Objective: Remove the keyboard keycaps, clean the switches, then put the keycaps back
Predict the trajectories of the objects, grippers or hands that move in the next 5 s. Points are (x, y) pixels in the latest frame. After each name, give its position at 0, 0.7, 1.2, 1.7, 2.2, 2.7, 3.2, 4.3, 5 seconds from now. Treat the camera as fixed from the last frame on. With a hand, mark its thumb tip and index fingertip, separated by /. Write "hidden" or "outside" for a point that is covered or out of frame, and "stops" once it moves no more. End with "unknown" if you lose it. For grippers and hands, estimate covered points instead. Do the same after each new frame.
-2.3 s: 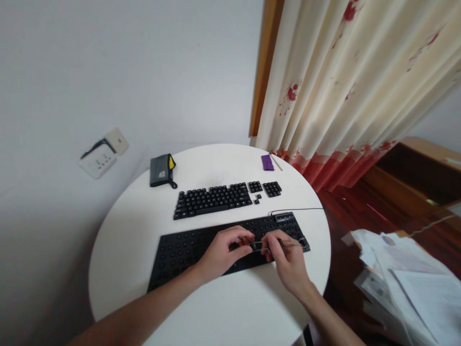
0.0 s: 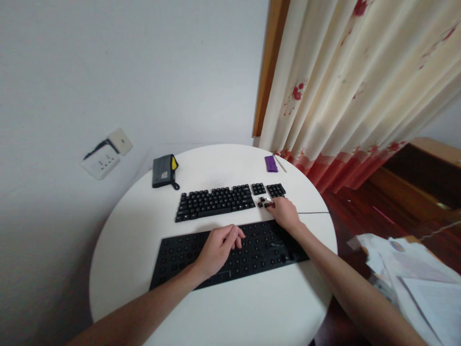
wire keycap puller: (270, 202) (285, 197) (313, 254) (300, 258) (303, 253) (274, 260) (274, 253) (263, 248) (274, 199)
small black keycap: hidden hidden (287, 256) (287, 254) (288, 255) (253, 249) (253, 252) (251, 243) (268, 202)
left hand: (240, 227)/(243, 239) (240, 228)/(244, 240) (242, 230)/(245, 241) (242, 230)/(245, 241) (247, 237)/(248, 244) (252, 251)/(257, 247) (256, 256)/(256, 251) (250, 246)/(247, 234) (239, 231)/(241, 242)
right hand: (269, 207)/(271, 209) (280, 195)/(274, 200) (319, 238)/(305, 248) (288, 248)/(290, 261) (301, 238)/(296, 253) (262, 253)/(252, 249) (264, 245)/(254, 246) (260, 244)/(249, 239) (272, 204)/(270, 202)

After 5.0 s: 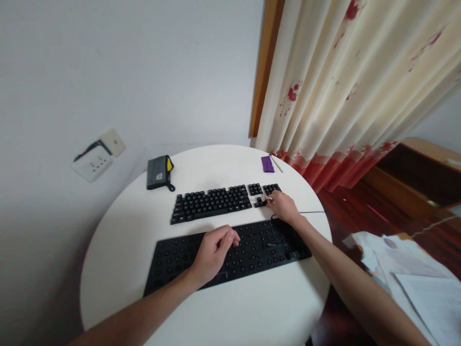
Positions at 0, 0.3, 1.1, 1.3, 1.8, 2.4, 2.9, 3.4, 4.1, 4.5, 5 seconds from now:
wire keycap puller: (271, 199) (272, 197) (311, 249) (309, 250) (305, 251) (309, 251) (272, 252) (257, 260) (283, 216) (284, 198) (283, 199)
wide black keycap: hidden hidden (298, 254) (298, 254) (296, 250) (294, 252) (253, 248) (249, 249) (269, 213) (276, 202) (275, 201)
left hand: (235, 232)/(238, 243) (235, 232)/(237, 244) (241, 234)/(241, 247) (242, 234)/(242, 247) (242, 233)/(242, 246) (245, 241)/(247, 243) (249, 255)/(253, 246) (250, 254)/(256, 250) (240, 238)/(243, 226) (235, 232)/(242, 238) (236, 232)/(242, 239)
right hand: (268, 204)/(267, 203) (270, 201)/(268, 199) (310, 237)/(309, 250) (308, 236)/(306, 248) (294, 244)/(297, 256) (307, 238)/(304, 252) (263, 244)/(252, 241) (254, 250)/(247, 239) (274, 216)/(270, 214) (281, 207)/(282, 205) (279, 205)/(280, 203)

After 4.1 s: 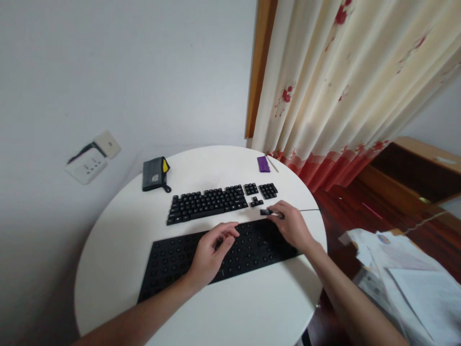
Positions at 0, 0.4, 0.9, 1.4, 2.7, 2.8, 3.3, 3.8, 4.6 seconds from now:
wire keycap puller: (277, 214) (279, 197) (279, 198) (279, 198) (312, 244) (310, 243) (307, 246) (311, 245) (268, 249)
wide black keycap: (264, 211) (271, 201) stops
small black keycap: hidden hidden hidden (298, 248) (298, 248) (298, 248) (299, 245) (298, 248) (248, 248)
left hand: (235, 236)/(238, 225) (230, 231)/(237, 237) (232, 231)/(237, 237) (232, 231)/(237, 239) (234, 232)/(238, 239) (234, 232)/(238, 238) (234, 232)/(238, 238) (235, 235)/(239, 242) (246, 253)/(246, 246)
right hand: (268, 214)/(265, 212) (276, 206)/(277, 204) (275, 204)/(276, 202) (276, 204)/(277, 203) (311, 232)/(309, 246) (309, 234)/(310, 248) (296, 240)/(300, 251) (305, 234)/(304, 248) (260, 242)/(251, 244)

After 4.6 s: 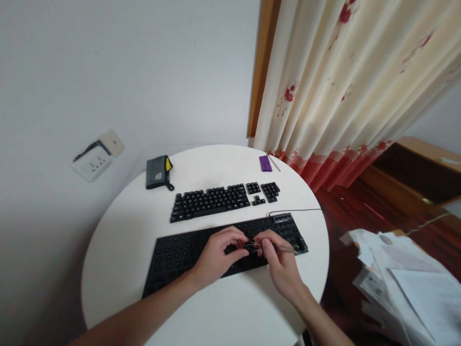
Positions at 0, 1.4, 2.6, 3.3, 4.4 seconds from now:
wire keycap puller: (270, 247) (293, 199) (310, 238) (315, 235) (287, 193)
small black keycap: (251, 246) (283, 199) (278, 198) stops
long black keycap: (303, 244) (303, 244) (303, 242) (307, 229) (283, 197)
left hand: (248, 251)/(249, 243) (240, 236)/(245, 236) stops
right hand: (262, 240)/(253, 242) (286, 202)/(284, 200) (301, 231)/(302, 237) (305, 228)/(304, 231) (285, 195)/(285, 198)

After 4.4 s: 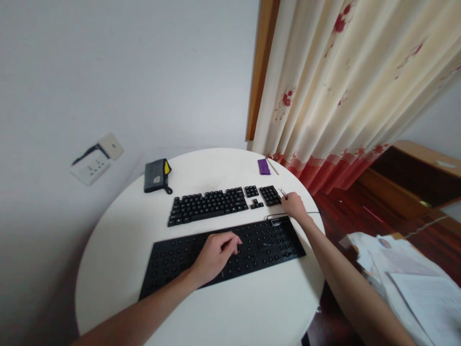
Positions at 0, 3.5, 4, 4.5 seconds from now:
wire keycap puller: (285, 196) (285, 184) (285, 184) (289, 184)
right hand: (283, 199)/(283, 202) (290, 187)/(286, 185) (290, 188)/(287, 187) (287, 187)/(289, 188)

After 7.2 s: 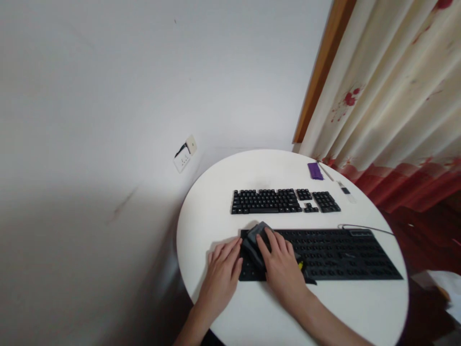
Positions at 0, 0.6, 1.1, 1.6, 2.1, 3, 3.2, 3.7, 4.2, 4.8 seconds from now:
gray and yellow cleaning cloth: (261, 246) (266, 242) (280, 246) (262, 249) (261, 254) (266, 252) (269, 267) (269, 270) (268, 264) (285, 273)
right hand: (271, 257)/(256, 234) (282, 254)/(262, 232) (299, 260)/(275, 239) (279, 261)/(255, 246) (267, 267)/(250, 261) (267, 268)/(244, 252) (275, 285)/(251, 271) (280, 287)/(255, 278) (287, 279)/(258, 265) (294, 286)/(271, 276)

